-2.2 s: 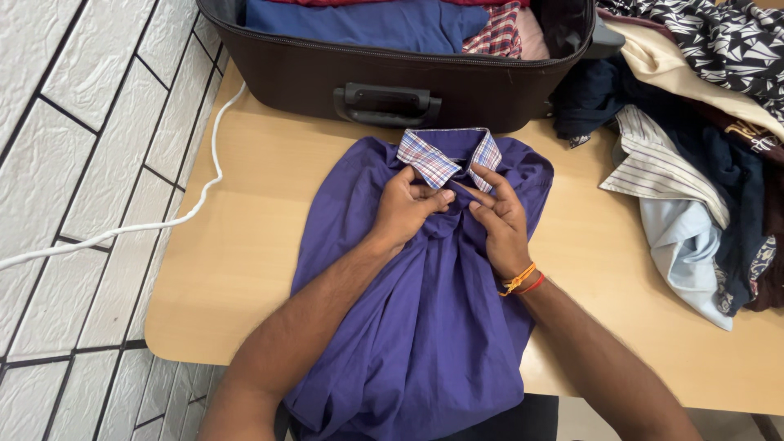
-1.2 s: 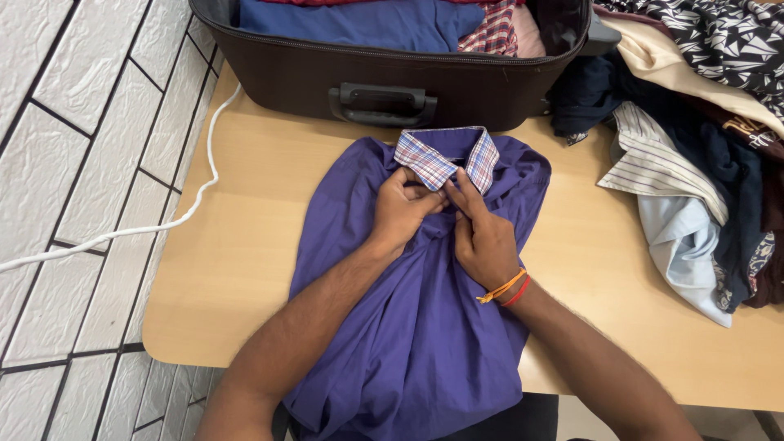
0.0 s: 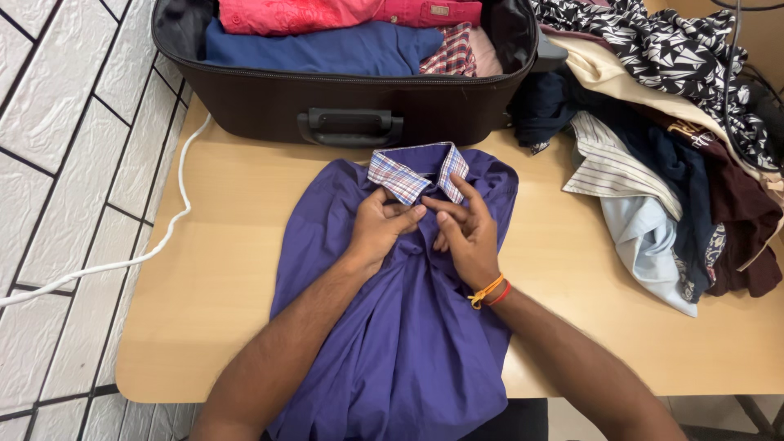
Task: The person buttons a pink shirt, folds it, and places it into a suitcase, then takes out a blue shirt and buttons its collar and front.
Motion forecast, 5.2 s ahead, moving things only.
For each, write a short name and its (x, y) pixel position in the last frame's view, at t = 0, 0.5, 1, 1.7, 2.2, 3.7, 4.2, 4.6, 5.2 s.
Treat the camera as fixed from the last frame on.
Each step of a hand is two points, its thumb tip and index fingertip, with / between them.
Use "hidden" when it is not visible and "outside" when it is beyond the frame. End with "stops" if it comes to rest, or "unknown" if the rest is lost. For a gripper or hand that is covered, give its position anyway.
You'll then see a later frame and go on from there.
purple-blue shirt with plaid collar: (394, 289) (397, 292) (397, 289) (401, 293) (396, 305) (400, 331) stops
left hand: (420, 207)/(413, 194) (425, 213)/(416, 196) (427, 211)/(413, 197) (426, 226)/(416, 203) (394, 292)/(394, 261) (421, 307)/(422, 286) (431, 304)/(423, 296) (430, 305)/(420, 290) (426, 302)/(421, 287)
right hand: (442, 214)/(453, 176) (438, 211)/(442, 194) (438, 213)/(445, 187) (459, 199)/(465, 186) (450, 280)/(458, 256) (441, 300)/(441, 289) stops

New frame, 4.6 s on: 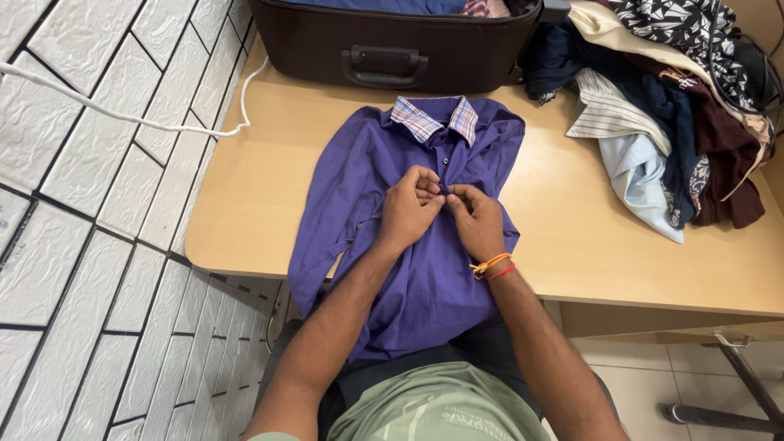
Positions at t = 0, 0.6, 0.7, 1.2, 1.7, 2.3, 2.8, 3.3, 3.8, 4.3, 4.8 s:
left hand: (441, 194)/(434, 180) (438, 193)/(434, 180) (437, 191)/(432, 178) (437, 191)/(427, 176) (434, 191)/(424, 177) (433, 186)/(424, 171) (433, 187)/(420, 168) (438, 192)/(419, 159) (397, 208)/(393, 191) (404, 220)/(400, 205) (406, 217)/(400, 212)
right hand: (452, 197)/(451, 190) (450, 198)/(449, 192) (451, 197)/(449, 192) (451, 200)/(446, 191) (445, 206)/(440, 194) (443, 203)/(441, 189) (447, 194)/(448, 184) (451, 186)/(446, 193) (489, 218)/(491, 200) (492, 212)/(493, 211) (451, 238)/(462, 210)

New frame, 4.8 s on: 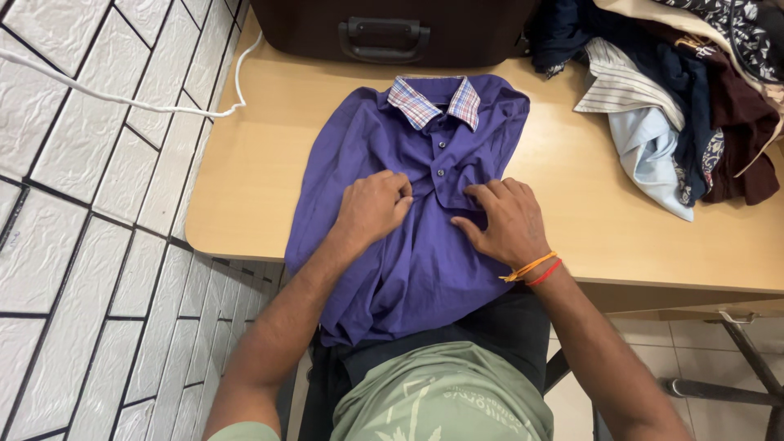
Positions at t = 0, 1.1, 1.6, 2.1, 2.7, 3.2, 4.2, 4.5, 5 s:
left hand: (411, 199)/(405, 193) (434, 204)/(433, 197) (447, 208)/(446, 201) (445, 209)/(442, 199) (440, 204)/(437, 200) (440, 202)/(430, 199) (441, 206)/(427, 200) (415, 208)/(408, 188) (391, 146)/(384, 111)
right hand: (457, 219)/(469, 190) (465, 205)/(460, 203) (463, 213)/(457, 209) (461, 215)/(454, 209) (451, 226)/(448, 209) (443, 235)/(444, 206) (457, 204)/(452, 202) (489, 211)/(500, 187) (511, 173)/(515, 155)

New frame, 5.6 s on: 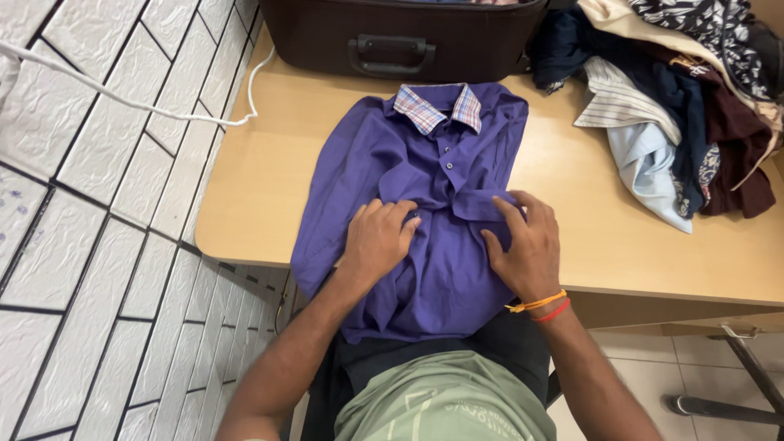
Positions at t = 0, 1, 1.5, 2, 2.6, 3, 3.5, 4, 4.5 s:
left hand: (418, 224)/(413, 209) (435, 258)/(432, 251) (424, 261)/(422, 254) (436, 260)/(434, 251) (440, 266)/(438, 256) (439, 263)/(437, 255) (436, 261)/(436, 252) (437, 260)/(434, 253) (442, 266)/(437, 253)
right hand: (488, 232)/(500, 198) (464, 259)/(460, 253) (450, 266)/(455, 241) (450, 268)/(456, 236) (451, 269)/(457, 236) (453, 273)/(456, 240) (449, 277)/(448, 246) (450, 277)/(476, 233) (452, 262)/(469, 226)

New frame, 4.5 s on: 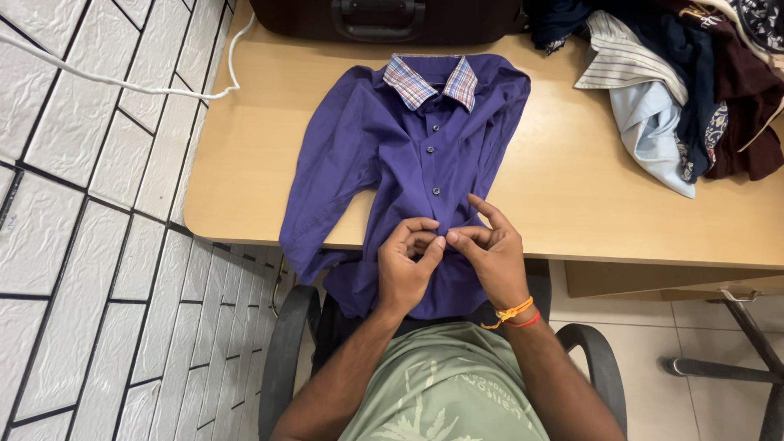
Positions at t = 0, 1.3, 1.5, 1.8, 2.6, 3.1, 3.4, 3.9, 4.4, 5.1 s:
purple-blue shirt with plaid collar: (416, 187) (397, 141) (392, 159) (389, 161) (396, 159) (397, 154) (399, 153) (396, 162) (400, 173) (399, 174)
left hand: (441, 240)/(436, 226) (313, 25)/outside (381, 138)/(377, 128) (380, 190)/(374, 176) (440, 156)/(429, 152) (423, 91)/(412, 79) (427, 90)/(418, 77) (415, 222)/(404, 194) (398, 291)/(400, 270) (422, 243)/(416, 239)
right hand: (452, 236)/(469, 198) (494, 77)/(530, 34) (490, 128)/(504, 110) (486, 163)/(492, 150) (446, 200)/(450, 145) (462, 228)/(477, 226) (546, 207)/(554, 217) (461, 292)/(462, 250) (455, 221)/(466, 200) (434, 246)/(442, 226)

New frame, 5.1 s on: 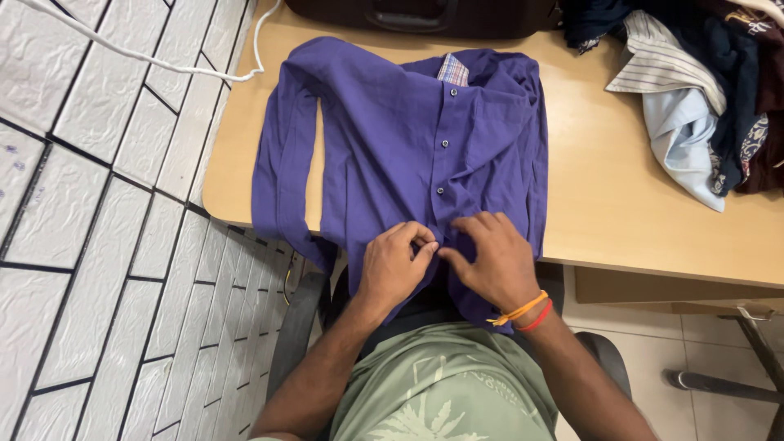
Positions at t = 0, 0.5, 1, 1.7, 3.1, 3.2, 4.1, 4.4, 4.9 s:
left hand: (435, 243)/(429, 238) (435, 243)/(432, 235) (443, 239)/(442, 233) (442, 243)/(443, 236) (444, 239)/(445, 234) (443, 239)/(445, 234) (439, 235)/(443, 230) (441, 235)/(445, 230) (439, 235)/(437, 224)
right hand: (448, 247)/(458, 227) (450, 241)/(455, 231) (461, 240)/(459, 237) (457, 251)/(456, 240) (461, 249)/(453, 237) (460, 250)/(452, 235) (467, 246)/(467, 226) (455, 235)/(459, 212) (457, 232)/(461, 211)

